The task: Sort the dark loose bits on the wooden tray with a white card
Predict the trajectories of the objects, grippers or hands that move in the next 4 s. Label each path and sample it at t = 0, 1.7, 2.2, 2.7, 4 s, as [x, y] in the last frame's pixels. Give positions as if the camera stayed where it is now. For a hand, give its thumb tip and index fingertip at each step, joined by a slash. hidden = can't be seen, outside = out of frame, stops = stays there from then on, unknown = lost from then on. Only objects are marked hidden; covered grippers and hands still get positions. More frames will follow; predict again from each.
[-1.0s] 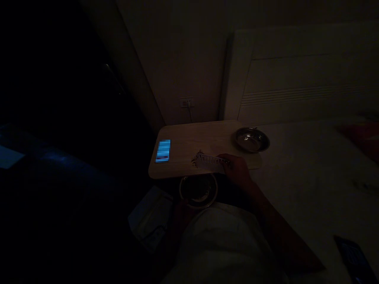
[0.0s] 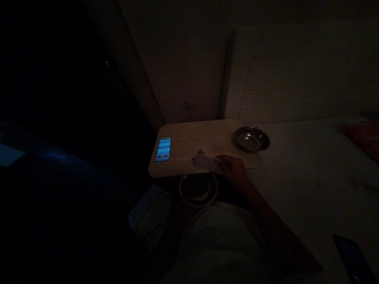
right hand: [219, 162]/[214, 159] [219, 159]/[215, 156] [221, 161]/[215, 157] [220, 161]/[214, 158] [226, 160]/[222, 155]

